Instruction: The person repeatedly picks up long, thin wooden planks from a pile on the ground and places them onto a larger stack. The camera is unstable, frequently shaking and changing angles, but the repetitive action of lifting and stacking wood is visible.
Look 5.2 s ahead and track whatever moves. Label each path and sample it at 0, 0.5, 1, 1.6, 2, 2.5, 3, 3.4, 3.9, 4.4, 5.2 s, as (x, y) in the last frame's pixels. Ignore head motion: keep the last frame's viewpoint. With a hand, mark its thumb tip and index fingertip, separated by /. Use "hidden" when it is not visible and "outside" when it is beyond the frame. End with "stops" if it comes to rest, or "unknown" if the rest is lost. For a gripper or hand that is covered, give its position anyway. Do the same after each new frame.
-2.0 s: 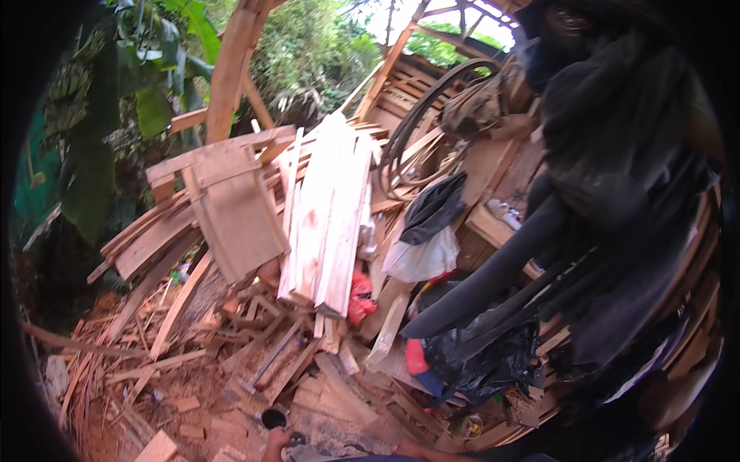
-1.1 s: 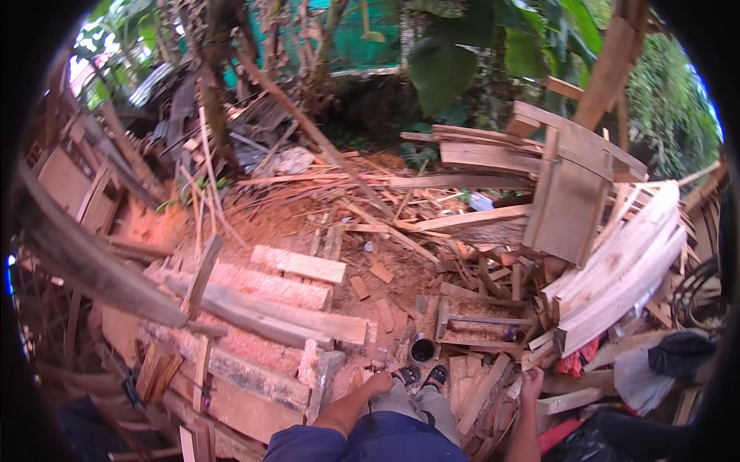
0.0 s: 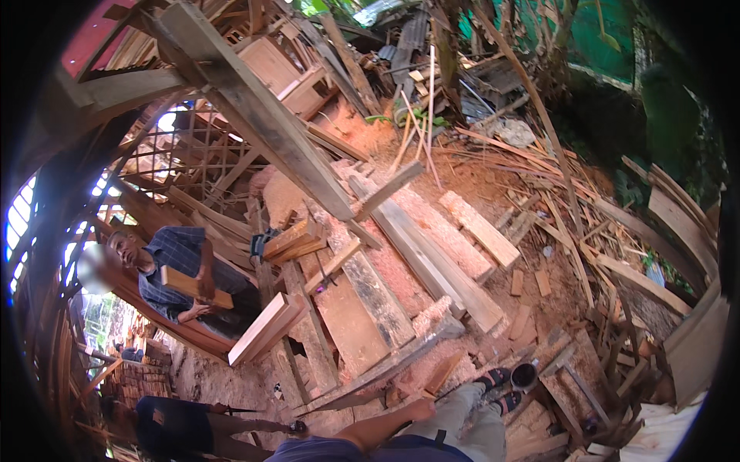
pale greyish wooden plank: (650, 448) (650, 448) hidden hidden hidden (640, 435) (623, 408) (604, 389) (534, 354) (542, 347) (459, 330)
left hand: (434, 415)/(430, 412) (467, 401)/(466, 398) (539, 445)/(551, 426) (556, 439)/(558, 434) (546, 415)/(547, 422) (534, 434)/(533, 432) (510, 421)/(510, 417) (457, 369)/(475, 375) (527, 381)/(551, 388) (483, 370)/(500, 386) (450, 379)/(475, 383)
right hand: (611, 440)/(604, 443) outside/(617, 456) outside (556, 459)/outside (544, 453)/(538, 455) unknown

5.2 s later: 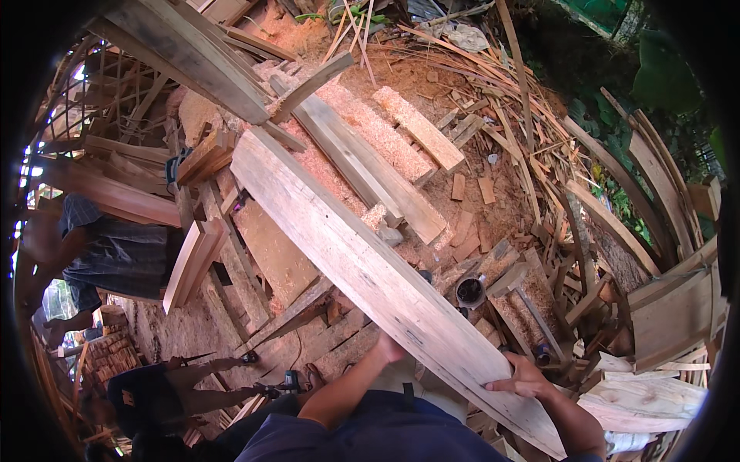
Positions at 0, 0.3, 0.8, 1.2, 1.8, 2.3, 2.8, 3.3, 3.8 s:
pale greyish wooden plank: (399, 298) (414, 271) (427, 211) (426, 201) (400, 186) (393, 179) (387, 173) (385, 169) (364, 172)
left hand: (392, 307)/(421, 310) (412, 320)/(450, 329) (317, 215)/(301, 204) (313, 202)/(293, 190) (312, 206)/(292, 191) (315, 209)/(293, 191) stops
right hand: (487, 389)/(494, 361) (478, 362)/(494, 333) (478, 296)/(501, 269) (447, 241)/(464, 225) (388, 184)/(401, 176) (369, 159)/(380, 155) (370, 157)/(380, 155) (376, 150)/(386, 146) (353, 153)/(363, 146)

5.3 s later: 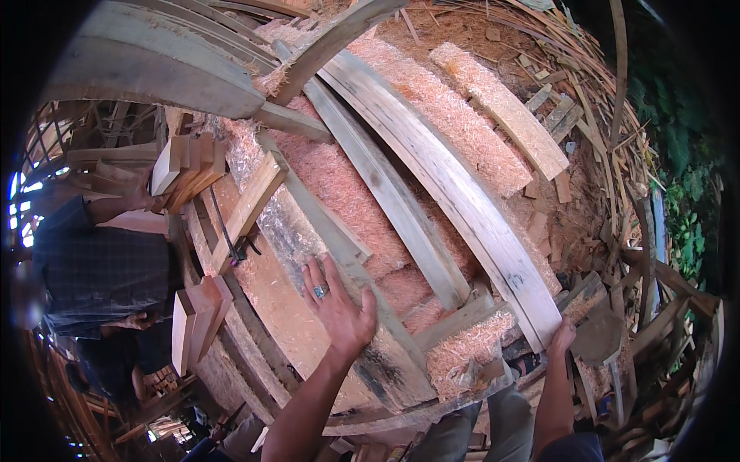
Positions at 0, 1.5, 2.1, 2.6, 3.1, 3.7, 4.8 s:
left hand: (365, 289)/(324, 257) (346, 269)/(306, 244) (452, 286)/(430, 246) (541, 332)/(550, 294) (616, 439)/(621, 425) outside/(634, 457) (528, 461)/(521, 433)
right hand: (566, 317)/(560, 325) (498, 324)/(505, 319) (550, 427)/(554, 421) (632, 460)/(629, 442) (630, 461)/(626, 444) outside unknown

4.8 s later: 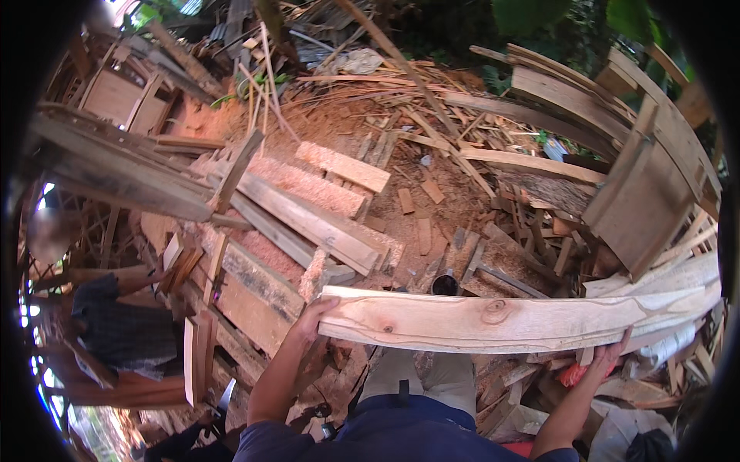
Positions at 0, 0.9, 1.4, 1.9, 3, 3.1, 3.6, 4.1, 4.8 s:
cream wooden plank with a large knot: (509, 321) (380, 254) (360, 253) (373, 246) (357, 252) (348, 247) (332, 235) (319, 229) (328, 229)
left hand: (334, 300)/(343, 300) (392, 276)/(403, 267) (346, 268)/(369, 258) (355, 249)/(376, 244) (314, 287)/(297, 275) (311, 282)/(293, 270) (282, 282)/(265, 272) (286, 284)/(270, 274) (284, 284)/(271, 275)
right hand: (631, 325)/(620, 312) (487, 315)/(476, 301) (506, 336)/(511, 322) (482, 311)/(495, 304) (408, 270)/(423, 274) (392, 260)/(407, 264) (350, 234)/(370, 237) (313, 221)/(333, 219) (313, 225)/(323, 213)

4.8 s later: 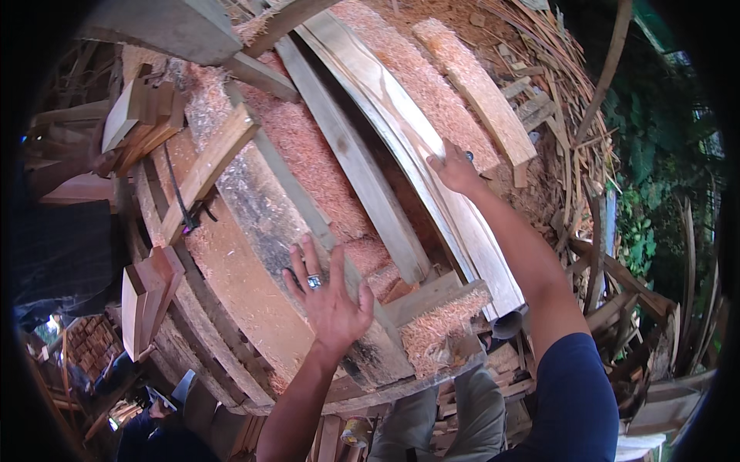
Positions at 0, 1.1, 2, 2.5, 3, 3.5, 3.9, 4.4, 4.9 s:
cream wooden plank with a large knot: (422, 156) (409, 149) (398, 147) stops
pinkish wooden plank: hidden hidden (612, 461) (612, 461) (601, 459) (612, 452) outside outside outside
left hand: (363, 283)/(335, 244) (351, 283)/(329, 245) (335, 253)/(316, 222) (523, 265)/(519, 233) unknown
right hand: (431, 156)/(448, 141) (504, 273)/(491, 268) (490, 368)/(495, 362) (513, 421)/(514, 418) (552, 443)/(547, 444) (571, 441)/(566, 431) (575, 454)/(574, 443) (569, 458)/(569, 446) outside/(551, 445)

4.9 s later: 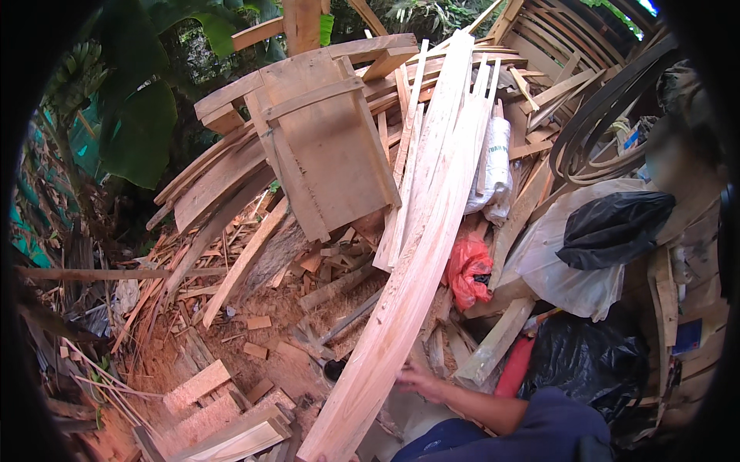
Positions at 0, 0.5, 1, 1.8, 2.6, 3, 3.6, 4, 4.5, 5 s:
pinkish wooden plank: (410, 283) (380, 350) (292, 418) (265, 436) (251, 436) outside (232, 449) (235, 427) (229, 441) (218, 460)
left hand: (324, 428)/(324, 418) (284, 461)/(283, 449) (304, 426)/(301, 412) (282, 440)/(284, 425) (238, 449)/(241, 430) outside/(232, 459) outside/(221, 459) outside outside outside
right hand: (397, 372)/(393, 363) (402, 323)/(389, 318) (336, 384)/(327, 376) (361, 354)/(365, 349) (305, 396)/(307, 377) (282, 446)/(280, 427) (237, 437)/(242, 424) (228, 420)/(239, 411) (222, 430)/(229, 421) (213, 450)/(218, 438)

